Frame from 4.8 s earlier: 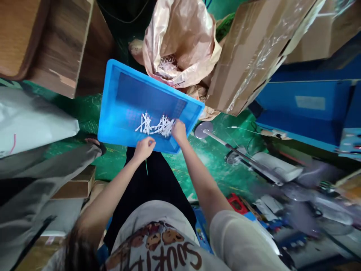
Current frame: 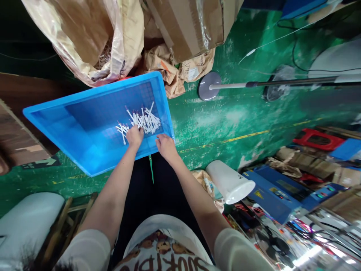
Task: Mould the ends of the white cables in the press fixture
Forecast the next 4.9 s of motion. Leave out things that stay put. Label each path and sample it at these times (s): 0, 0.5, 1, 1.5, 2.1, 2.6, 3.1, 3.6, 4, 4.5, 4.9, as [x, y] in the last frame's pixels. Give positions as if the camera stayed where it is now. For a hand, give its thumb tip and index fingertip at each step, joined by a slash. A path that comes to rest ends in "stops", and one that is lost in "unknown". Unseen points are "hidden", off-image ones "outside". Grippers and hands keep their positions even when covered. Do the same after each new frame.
bunch of short white cables: hidden [137, 151] [220, 193] outside outside hidden hidden hidden hidden hidden hidden
left hand: [143, 129]/[141, 130] [145, 155]/[142, 161] [251, 215]/[221, 204] outside outside unknown
right hand: [157, 140]/[156, 136] [150, 161]/[142, 151] [215, 188]/[211, 186] outside outside unknown

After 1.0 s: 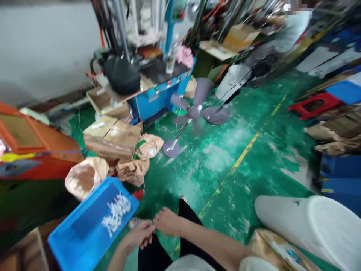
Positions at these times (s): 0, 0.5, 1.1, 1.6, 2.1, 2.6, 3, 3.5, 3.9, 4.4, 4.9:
bunch of short white cables: [152, 224] [293, 132] [297, 72] [272, 50] [232, 43] [207, 53] [195, 54] [194, 56] [193, 57] [198, 54] [202, 43]
clear plastic bottle: [171, 59] [171, 59] [171, 59] [171, 59] [171, 59] [174, 58] [212, 53] [206, 56] [191, 46] [184, 43] [184, 43]
left hand: [158, 224]/[153, 232] [306, 146]/[283, 141] [307, 69]/[296, 80] [277, 47]/[274, 56] [237, 40]/[232, 49] [211, 46]/[203, 56] [197, 49]/[196, 58] [195, 52]/[195, 59] [195, 53]/[194, 62] [202, 49]/[199, 59] [205, 39]/[203, 48]
right hand: [159, 225]/[158, 224] [302, 138]/[287, 149] [306, 67]/[292, 83] [278, 47]/[272, 52] [232, 36]/[224, 41] [180, 58]/[171, 53] [216, 52]/[208, 53] [212, 57]/[209, 57] [195, 51]/[188, 45] [186, 46]/[182, 45] unknown

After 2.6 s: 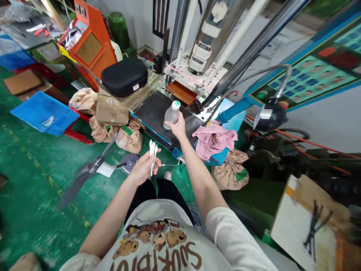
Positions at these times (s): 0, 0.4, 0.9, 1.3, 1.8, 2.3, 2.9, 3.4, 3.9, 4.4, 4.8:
bunch of short white cables: [153, 154] [172, 141] [188, 144] [174, 141] [169, 144] [179, 144] [180, 137] [188, 137] [184, 136] [184, 135] [179, 136]
clear plastic bottle: [171, 116] [199, 174] [198, 166] [194, 132] [189, 120] stops
pink cloth with cartoon print: [214, 140] [214, 140] [214, 140] [214, 140] [217, 139] [210, 138] [200, 137] [205, 137] stops
left hand: [157, 156]/[159, 152] [176, 141]/[173, 145] [191, 144]/[188, 148] [178, 141]/[174, 146] [173, 147]/[169, 150] [184, 146]/[180, 150] [183, 140]/[181, 145] [191, 142]/[189, 145] [190, 138]/[184, 142] [190, 138]/[186, 144] [186, 135]/[180, 143]
right hand: [164, 121]/[174, 109] [195, 181]/[197, 167] [195, 176]/[201, 172] [186, 140]/[197, 128] [207, 129]/[208, 122] unknown

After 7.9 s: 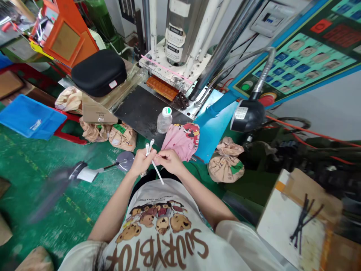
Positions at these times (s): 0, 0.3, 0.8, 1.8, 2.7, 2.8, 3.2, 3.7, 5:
bunch of short white cables: [149, 150] [138, 147] [143, 146] [149, 143] [148, 144] [151, 145] [141, 143] [159, 157] [156, 153]
left hand: [156, 151]/[152, 159] [146, 146]/[143, 153] [148, 143]/[146, 149] [160, 147]/[156, 150] [162, 148]/[155, 152] [163, 149]/[156, 154] [152, 144]/[147, 150] [168, 159]/[163, 163] [162, 152]/[155, 160]
right hand: [154, 158]/[163, 164] [158, 162]/[161, 168] [148, 157]/[152, 161] [159, 153]/[162, 159] [159, 156]/[164, 163] [160, 156]/[164, 163] [164, 167]/[170, 173] [163, 149]/[162, 149] [165, 153]/[169, 161]

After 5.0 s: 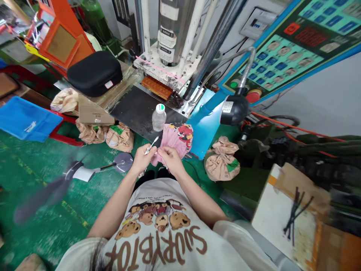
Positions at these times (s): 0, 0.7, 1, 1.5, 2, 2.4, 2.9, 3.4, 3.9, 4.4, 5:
bunch of short white cables: [149, 148] [148, 151] [133, 146] [146, 149] [150, 158] [141, 154] [145, 154] [146, 155] [145, 154] [144, 154] [123, 144]
pink cloth with cartoon print: [176, 141] [169, 142] [166, 143] [168, 139] [173, 139] [174, 141] [173, 143] [173, 143] [172, 142] [171, 143] [171, 147]
left hand: [155, 147]/[149, 155] [151, 150]/[145, 159] [143, 147]/[138, 156] [152, 150]/[149, 155] [156, 159]/[154, 164] [149, 149]/[148, 156] [151, 149]/[147, 158] [154, 150]/[149, 161] [154, 150]/[148, 161] [154, 150]/[147, 161] [127, 135]/[125, 147]
right hand: [158, 148]/[162, 156] [149, 157]/[153, 163] [153, 164]/[161, 169] [159, 145]/[158, 145] [158, 141]/[160, 145] [154, 157]/[162, 162] [157, 153]/[159, 160] [154, 154]/[158, 161] [152, 157]/[159, 164] [150, 157]/[157, 163] [175, 157]/[181, 162]

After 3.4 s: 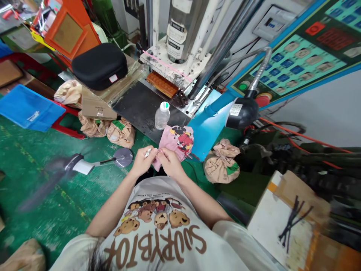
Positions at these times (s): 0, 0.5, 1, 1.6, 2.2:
bunch of short white cables: [148, 153] [147, 152] [146, 152] [126, 140] [124, 160]
pink cloth with cartoon print: [176, 142] [176, 142] [175, 143] [174, 147] [189, 138]
left hand: [157, 149]/[151, 159] [157, 149]/[149, 159] [156, 149]/[149, 159] [131, 131]/[128, 143] [108, 138]/[119, 154]
right hand: [157, 153]/[160, 160] [154, 156]/[161, 163] [152, 156]/[159, 161] [178, 157]/[183, 162] [188, 133]/[192, 129]

